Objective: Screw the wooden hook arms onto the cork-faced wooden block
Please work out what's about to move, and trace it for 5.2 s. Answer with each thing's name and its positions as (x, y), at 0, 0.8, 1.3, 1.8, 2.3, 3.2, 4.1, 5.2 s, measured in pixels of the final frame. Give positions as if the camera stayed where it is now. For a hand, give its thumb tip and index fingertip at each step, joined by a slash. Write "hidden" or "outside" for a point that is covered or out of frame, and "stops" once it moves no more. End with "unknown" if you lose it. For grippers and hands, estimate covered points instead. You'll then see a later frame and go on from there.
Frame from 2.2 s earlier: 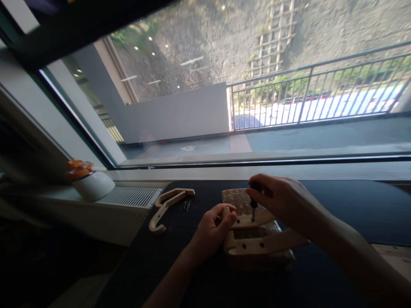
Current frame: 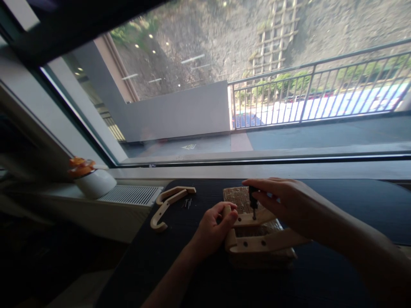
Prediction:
right hand: (256, 191)/(242, 183) (251, 193)/(244, 188) (247, 187)/(250, 187) (253, 190)/(241, 180) (251, 185)/(248, 179) (251, 189)/(250, 185) (253, 189)/(259, 190) (251, 187)/(245, 183)

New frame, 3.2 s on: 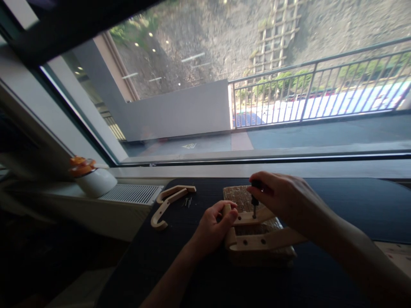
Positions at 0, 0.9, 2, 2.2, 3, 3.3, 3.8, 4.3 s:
right hand: (251, 188)/(250, 184) (253, 188)/(259, 189) (251, 186)/(244, 183) (257, 192)/(242, 179) (257, 189)/(245, 183) (256, 190)/(246, 188) (254, 187)/(248, 180) (254, 188)/(249, 186)

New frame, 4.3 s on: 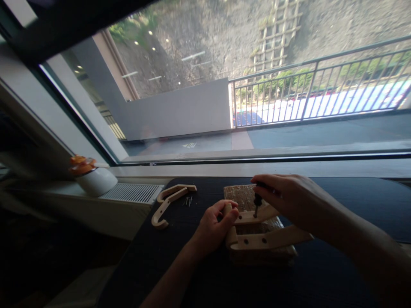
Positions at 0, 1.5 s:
small black screwdriver: (258, 198) (283, 189)
right hand: (256, 187)/(250, 185) (272, 193)/(273, 194)

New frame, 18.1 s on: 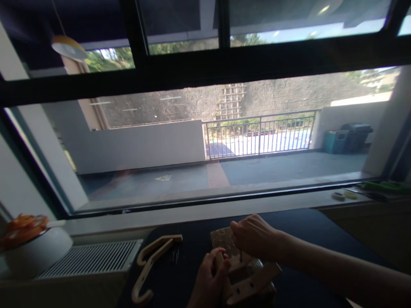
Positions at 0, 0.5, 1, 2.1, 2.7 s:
right hand: (234, 234)/(239, 237) (237, 240)/(239, 239) (240, 241)/(241, 243) (238, 239)/(242, 236) (235, 238)/(240, 238)

